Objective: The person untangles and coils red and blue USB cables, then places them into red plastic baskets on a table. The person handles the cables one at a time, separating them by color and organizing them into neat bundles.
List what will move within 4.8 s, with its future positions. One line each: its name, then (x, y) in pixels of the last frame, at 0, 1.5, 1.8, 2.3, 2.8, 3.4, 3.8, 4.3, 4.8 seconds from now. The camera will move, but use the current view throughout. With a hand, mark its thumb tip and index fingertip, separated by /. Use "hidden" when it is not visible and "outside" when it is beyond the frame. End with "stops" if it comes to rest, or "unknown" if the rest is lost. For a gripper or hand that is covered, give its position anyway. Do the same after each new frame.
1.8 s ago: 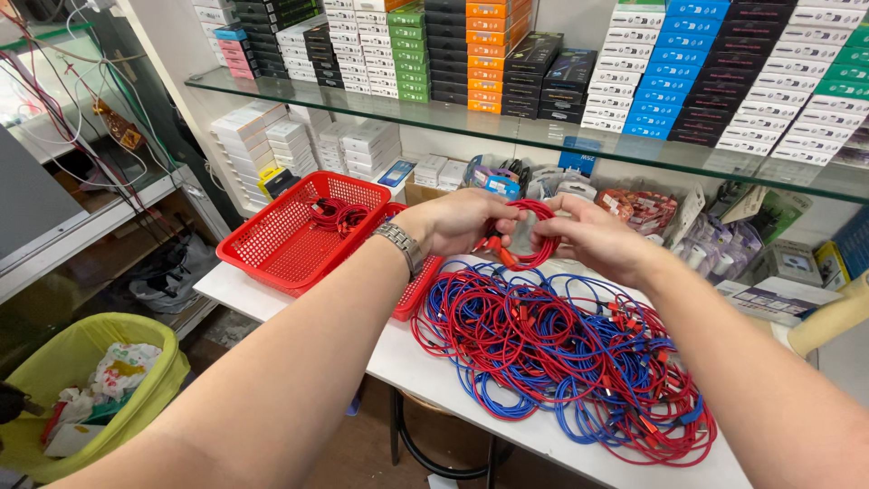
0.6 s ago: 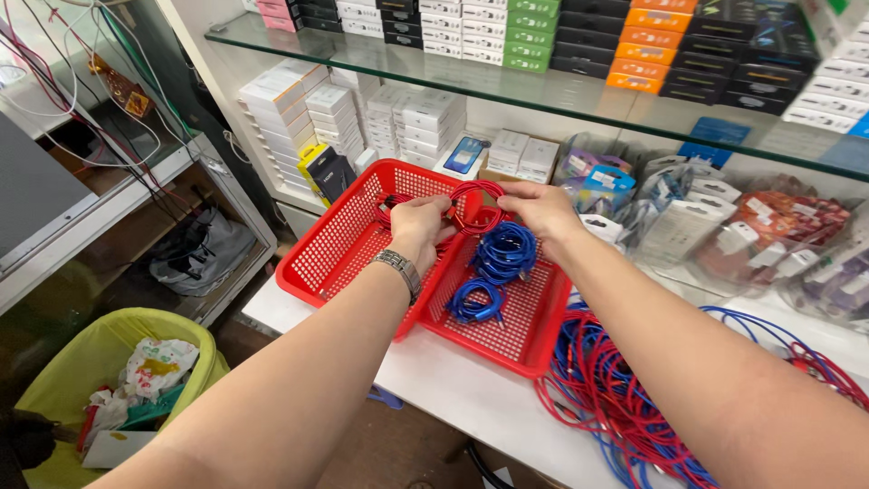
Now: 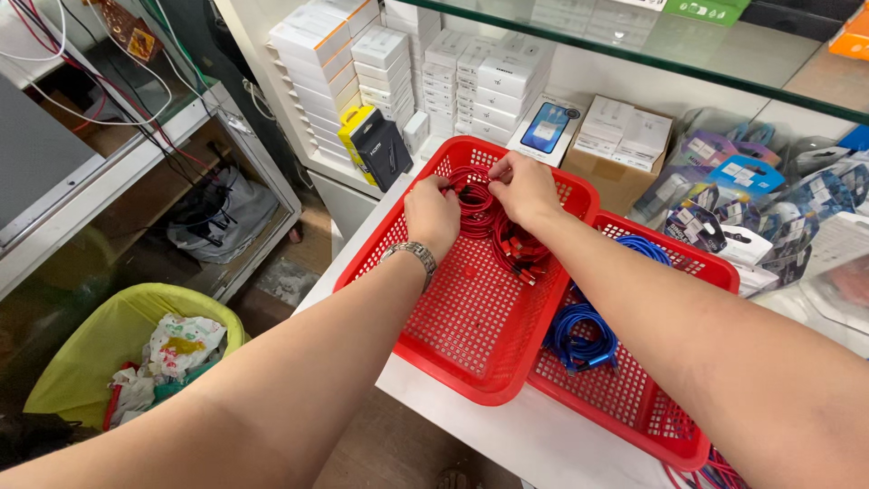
coiled red USB cable: (471, 198) (782, 383) stops
tangled pile of red and blue cables: (706, 462) (706, 462) (814, 462) (852, 478) outside outside outside outside outside
left hand: (450, 189)/(446, 181) (815, 358)/(787, 347) (752, 407)/(730, 404) (750, 391)/(767, 395) outside (768, 382)/(743, 345) outside outside outside
right hand: (491, 188)/(495, 177) outside outside outside outside outside outside outside outside

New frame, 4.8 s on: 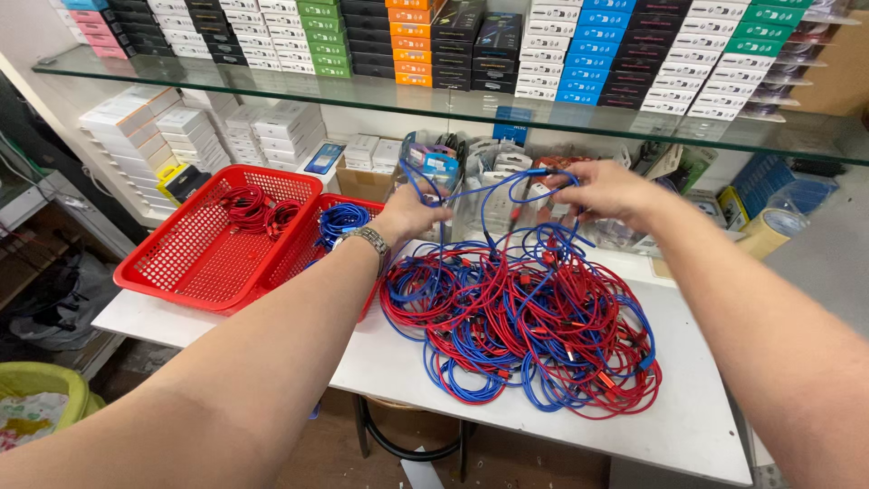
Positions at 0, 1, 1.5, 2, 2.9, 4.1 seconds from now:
blue USB cable: (486, 187) (621, 215) (566, 180) (508, 224) (472, 187) (458, 173)
left hand: (453, 215)/(444, 204) (460, 253)/(460, 238) (566, 231)/(540, 216) (490, 209)/(501, 211) (429, 190)/(439, 192) (354, 168)/(365, 167)
right hand: (558, 199)/(549, 188) (767, 158)/(757, 162) (623, 124)/(602, 124) (549, 229)/(542, 221) (521, 192)/(519, 208) (515, 171)/(509, 188)

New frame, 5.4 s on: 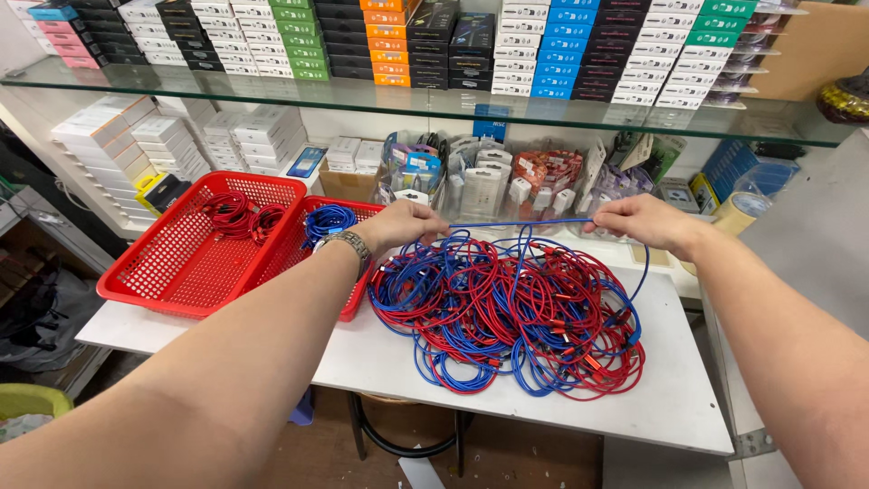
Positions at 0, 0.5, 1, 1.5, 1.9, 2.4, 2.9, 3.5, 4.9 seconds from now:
blue USB cable: (523, 223) (503, 204) (497, 185) (481, 184) (496, 175) (509, 180) (466, 171) (445, 179) (396, 175)
left hand: (451, 223)/(448, 234) (478, 212)/(487, 216) (487, 218)/(484, 225) (473, 145)/(478, 162) (452, 183)/(453, 193) (393, 174)/(391, 172) (437, 176)/(434, 192) (433, 176)/(435, 191) (384, 184)/(403, 194)
right hand: (593, 220)/(584, 231) (529, 165)/(514, 188) (523, 146)/(507, 145) (502, 223)/(499, 236) (552, 134)/(541, 155) (614, 179)/(623, 195) (499, 168)/(490, 185) (459, 191)/(449, 192) (436, 142)/(427, 161)

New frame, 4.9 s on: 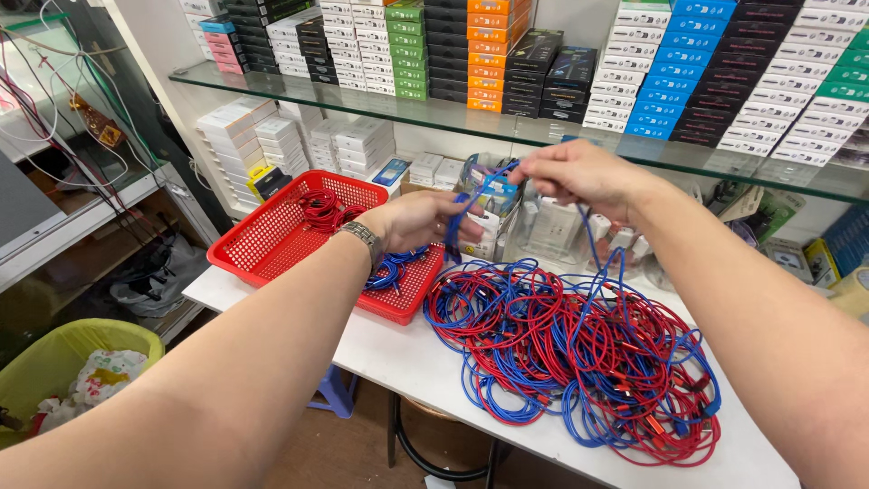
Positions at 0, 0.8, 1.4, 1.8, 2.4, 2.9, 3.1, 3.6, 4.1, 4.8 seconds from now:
blue USB cable: (478, 193) (510, 238) (548, 228) (551, 186) (573, 270) (517, 242) (528, 239) (554, 252) (520, 211) (492, 223)
left hand: (464, 200)/(481, 212) (518, 215)/(521, 230) (493, 221)/(491, 239) (458, 211)/(458, 227) (484, 238)/(478, 245) (481, 212)/(485, 222) (448, 219)/(446, 221) (559, 235)/(543, 253) (507, 171)/(501, 177) (513, 174)/(523, 186)
right hand: (524, 167)/(510, 184) (522, 244)/(512, 272) (580, 245)/(564, 254) (652, 193)/(630, 219) (678, 271)/(658, 287) (555, 263)/(548, 284) (615, 269)/(605, 292) (610, 259)/(596, 267) (580, 236)/(561, 247) (538, 267)/(518, 275)

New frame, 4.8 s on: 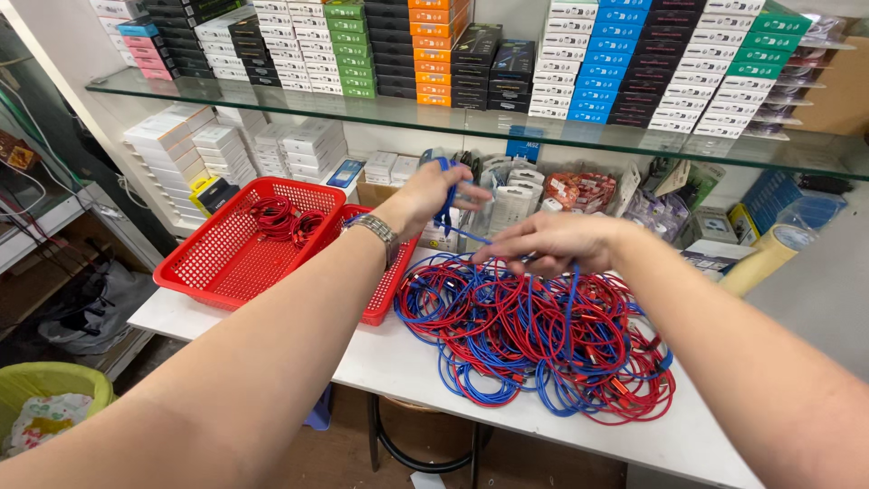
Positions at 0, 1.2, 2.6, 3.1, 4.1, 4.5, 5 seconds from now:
blue USB cable: (449, 215) (470, 221) (491, 233) (498, 210) (503, 226) (489, 231) (468, 214)
left hand: (465, 165)/(475, 177) (488, 190)/(492, 206) (495, 199)/(496, 210) (483, 203)/(480, 206) (491, 224)/(487, 226) (476, 224)/(474, 224) (457, 208)/(450, 195)
right hand: (497, 252)/(479, 263) (504, 254)/(493, 269) (513, 211)/(501, 221) (547, 235)/(541, 236) (521, 223)/(513, 202) (525, 235)/(521, 207) (512, 222)/(508, 222)

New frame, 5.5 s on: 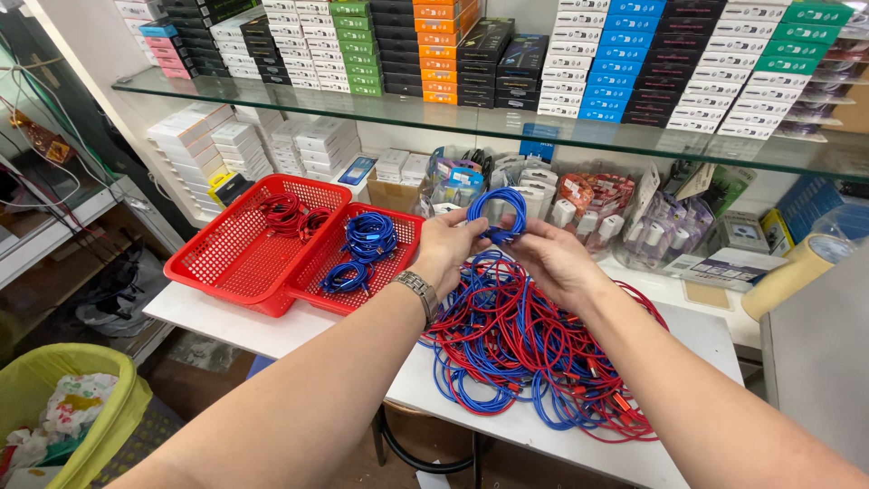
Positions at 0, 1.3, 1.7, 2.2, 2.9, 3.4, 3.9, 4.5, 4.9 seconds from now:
blue USB cable: (497, 216) (408, 248) (340, 261) (342, 267) stops
loose red USB cable: hidden hidden hidden hidden hidden hidden (605, 220) (598, 209) (486, 197)
left hand: (485, 221)/(485, 212) (399, 237)/(399, 237) (318, 246)/(319, 246) (330, 278)/(332, 271) (459, 215)/(464, 214) (541, 243)/(542, 247) (540, 268)/(536, 267) (515, 206)/(514, 205) (473, 177)/(475, 187)
right hand: (510, 240)/(503, 226) (430, 248)/(432, 242) (365, 261)/(373, 256) (361, 269)/(372, 269) (477, 224)/(475, 229) (581, 324)/(580, 308) (627, 180)/(627, 190) (635, 165)/(618, 172) (551, 172)/(531, 174)

